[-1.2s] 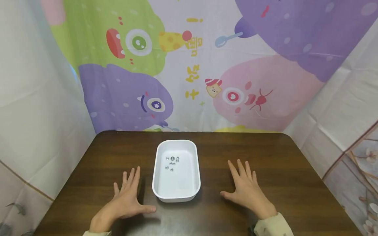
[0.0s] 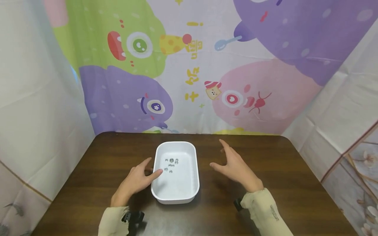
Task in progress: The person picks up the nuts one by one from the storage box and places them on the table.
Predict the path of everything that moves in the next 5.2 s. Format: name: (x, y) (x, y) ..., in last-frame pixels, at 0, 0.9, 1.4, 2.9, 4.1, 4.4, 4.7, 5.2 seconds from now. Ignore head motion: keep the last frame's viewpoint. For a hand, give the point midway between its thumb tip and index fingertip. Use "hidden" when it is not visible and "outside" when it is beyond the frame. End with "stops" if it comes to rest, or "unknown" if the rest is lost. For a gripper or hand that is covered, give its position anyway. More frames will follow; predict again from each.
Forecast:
large dark metal nut: (172, 160) (172, 160) (172, 160) (172, 160) (172, 160) (172, 159) (173, 158) (180, 152)
left hand: (155, 160) (158, 171) stops
right hand: (212, 150) (186, 142) (177, 142) (171, 152) (171, 158) (172, 159) (172, 157) (179, 152)

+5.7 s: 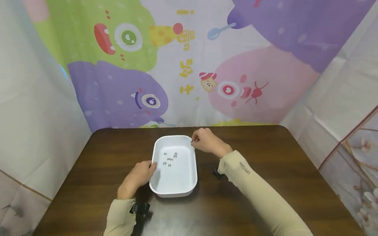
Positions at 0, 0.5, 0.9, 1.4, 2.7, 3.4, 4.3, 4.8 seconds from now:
large dark metal nut: (193, 141) (206, 142) (210, 148) (216, 152) (216, 154) stops
right hand: (190, 142) (203, 142) (207, 147) (211, 151) (211, 154) (215, 154) (198, 136) (184, 133)

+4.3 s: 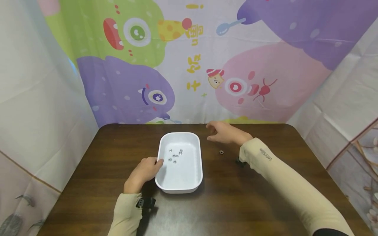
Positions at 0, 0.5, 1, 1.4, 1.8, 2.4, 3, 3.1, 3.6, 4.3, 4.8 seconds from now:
silver hex nut: (170, 159) (170, 159) (170, 159) (170, 159) (170, 159) (170, 159) (170, 159) (170, 159) (170, 158) (175, 152) (181, 148)
right hand: (204, 132) (190, 130) (179, 134) (176, 138) (173, 144) (170, 154) (170, 158) (170, 158) (170, 157) (176, 151) (182, 147)

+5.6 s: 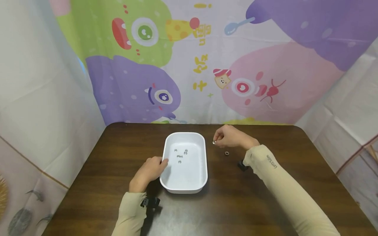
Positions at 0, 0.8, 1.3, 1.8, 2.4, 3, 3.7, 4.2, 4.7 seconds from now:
silver hex nut: (214, 142) (231, 150) (231, 154) stops
right hand: (212, 142) (229, 149) (229, 152) (227, 150) (212, 132) (187, 136) (184, 144) (185, 150) (183, 152)

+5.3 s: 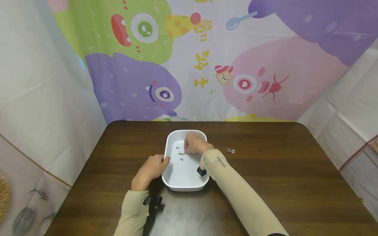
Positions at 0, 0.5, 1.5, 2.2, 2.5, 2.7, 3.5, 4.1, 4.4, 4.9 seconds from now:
small silver hex nut: (185, 151) (186, 144) (217, 137) (233, 147) (236, 150) stops
right hand: (184, 150) (185, 144) (214, 137) (229, 146) (232, 149) (233, 149) (232, 150) (235, 148) (228, 142) (209, 137)

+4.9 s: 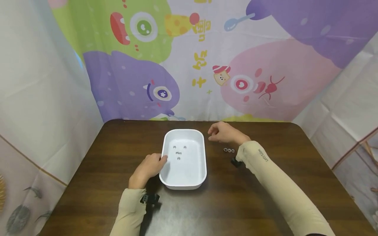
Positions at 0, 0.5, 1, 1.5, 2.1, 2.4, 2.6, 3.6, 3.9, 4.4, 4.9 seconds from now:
small silver hex nut: (174, 147) (174, 147) (174, 147) (174, 147) (174, 147) (175, 147) (175, 147) (193, 143) (206, 143) (222, 144) (230, 147)
right hand: (206, 136) (187, 134) (179, 140) (175, 143) (175, 146) (176, 146) (176, 146) (192, 142) (204, 143) (219, 143) (228, 147)

